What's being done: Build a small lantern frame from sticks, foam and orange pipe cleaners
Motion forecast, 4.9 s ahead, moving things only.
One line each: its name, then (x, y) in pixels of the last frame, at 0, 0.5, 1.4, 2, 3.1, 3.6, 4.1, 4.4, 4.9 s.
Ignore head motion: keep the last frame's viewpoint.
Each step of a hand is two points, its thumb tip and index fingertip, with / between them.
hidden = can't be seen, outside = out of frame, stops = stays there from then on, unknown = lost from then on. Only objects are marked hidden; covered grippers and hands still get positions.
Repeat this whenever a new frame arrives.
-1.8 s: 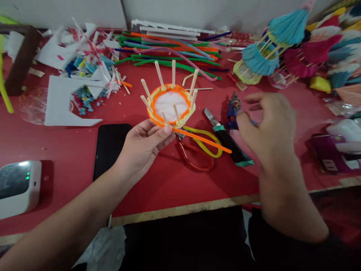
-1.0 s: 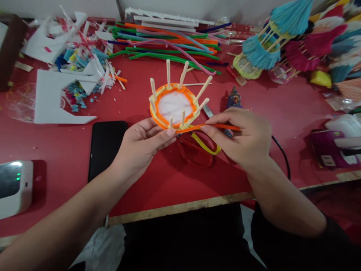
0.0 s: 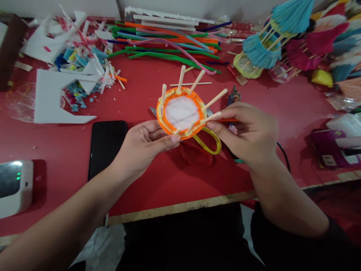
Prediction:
round lantern frame of foam, sticks and orange pipe cleaner: (182, 112) (188, 119) (187, 103) (179, 106) (178, 105) (172, 102) (172, 102) (174, 107) (178, 113)
left hand: (188, 140)/(180, 125) (191, 149)/(185, 134) (182, 128)/(173, 121) (187, 137)/(181, 126) (185, 136)/(179, 126) (186, 136)/(175, 127) (185, 137)/(172, 123) (184, 134)/(178, 124) (186, 143)/(181, 128)
right hand: (209, 124)/(207, 126) (212, 133)/(204, 133) (202, 129)/(192, 127) (193, 137)/(183, 131) (190, 137)/(182, 132) (191, 136)/(192, 138) (192, 136)/(190, 138) (199, 134)/(193, 135) (198, 132)/(187, 129)

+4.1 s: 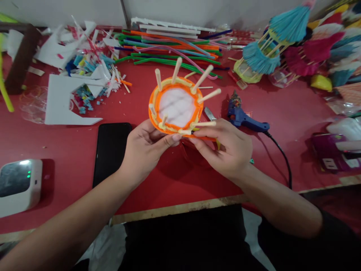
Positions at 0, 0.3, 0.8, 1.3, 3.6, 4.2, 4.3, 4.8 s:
round lantern frame of foam, sticks and orange pipe cleaner: (176, 105) (178, 110) (181, 116) (185, 115) (164, 98) stops
blue hot glue gun: (243, 117) (243, 117) (243, 117) (243, 117) (263, 128) (231, 136) (231, 136) (235, 134)
left hand: (188, 139)/(176, 126) (187, 136)/(181, 126) (189, 144)/(184, 131) (196, 150)/(185, 128) (178, 126)/(167, 121) stops
right hand: (194, 138)/(192, 140) (201, 136)/(195, 137) (201, 135)/(190, 131) (197, 137)/(190, 137) (234, 135)/(234, 125) (219, 141)/(222, 142) (219, 140)/(223, 141) (223, 138)/(225, 138)

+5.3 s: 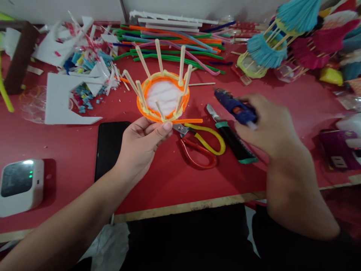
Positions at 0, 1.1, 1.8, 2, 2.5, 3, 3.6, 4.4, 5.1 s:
round lantern frame of foam, sticks and orange pipe cleaner: (163, 96) (179, 106) (182, 109) (183, 110) (185, 113) (188, 111) (188, 113) (187, 114) (177, 116)
blue hot glue gun: (237, 108) (253, 114) stops
left hand: (177, 123)/(164, 120) (188, 135)/(182, 124) (189, 137)/(183, 126) (191, 139)/(185, 127) (192, 139)/(186, 128) (189, 134)/(187, 126) (192, 138)/(189, 125) (189, 133)/(189, 127) (192, 137)/(193, 136)
right hand: (235, 123)/(232, 106) (200, 133)/(198, 137) (199, 133)/(202, 139) (200, 132)/(202, 138) (201, 134)/(191, 131) (198, 136)/(191, 134) (197, 135)/(190, 134) (199, 134)/(188, 137) (199, 131)/(187, 131)

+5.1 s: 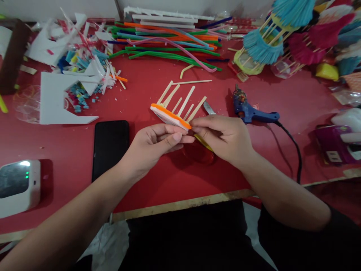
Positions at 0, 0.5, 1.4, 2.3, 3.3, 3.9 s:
round lantern frame of foam, sticks and orange pipe cleaner: (173, 114) (170, 116) (180, 109) (193, 99) (194, 98) (189, 95)
left hand: (188, 135)/(188, 134) (187, 132)/(188, 125) (186, 130)/(180, 123) (181, 131)/(173, 124) (128, 102)/(131, 110) (150, 132)/(150, 114)
right hand: (195, 128)/(183, 129) (194, 131)/(182, 131) (194, 135)/(182, 132) (203, 117)/(196, 116) (208, 111)/(198, 109) (197, 111)/(190, 111)

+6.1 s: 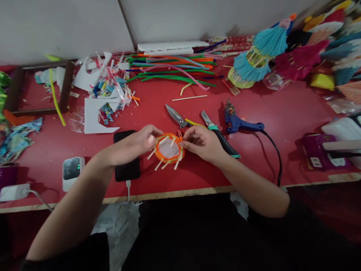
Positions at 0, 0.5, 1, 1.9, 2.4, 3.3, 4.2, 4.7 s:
round lantern frame of foam, sticks and orange pipe cleaner: (169, 148) (170, 156) (176, 133) (173, 130) (171, 131) (171, 130) hidden hidden
scissors with yellow and red handles: (184, 124) (184, 124) (184, 124) (184, 124) (184, 124) (184, 124) (184, 124) (190, 144)
left hand: (163, 141)/(163, 140) (173, 172)/(180, 146) (160, 140)/(147, 114) (190, 153)/(147, 124) (185, 158)/(144, 123) (184, 165)/(144, 128) unknown
right hand: (178, 145)/(185, 141) (177, 152)/(185, 148) (186, 130)/(197, 133) (184, 139)/(194, 138) (182, 144)/(192, 140) (181, 142)/(193, 140) (192, 146)/(191, 136) (207, 155)/(207, 149)

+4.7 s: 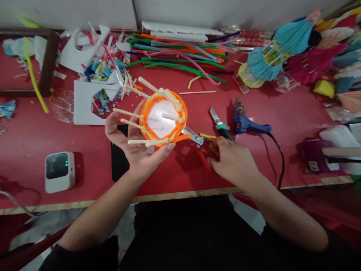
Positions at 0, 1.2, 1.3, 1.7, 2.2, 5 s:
round lantern frame of foam, sticks and orange pipe cleaner: hidden (166, 120) (166, 120) (166, 121) (166, 120) (173, 127)
scissors with yellow and red handles: (202, 143) (208, 159) (208, 159) (208, 162) (209, 161) (196, 122)
right hand: (212, 155)/(213, 149) (204, 164)/(215, 160) (204, 164)/(215, 161) (204, 169)/(210, 163) (204, 170)/(224, 172) (184, 145)/(187, 130)

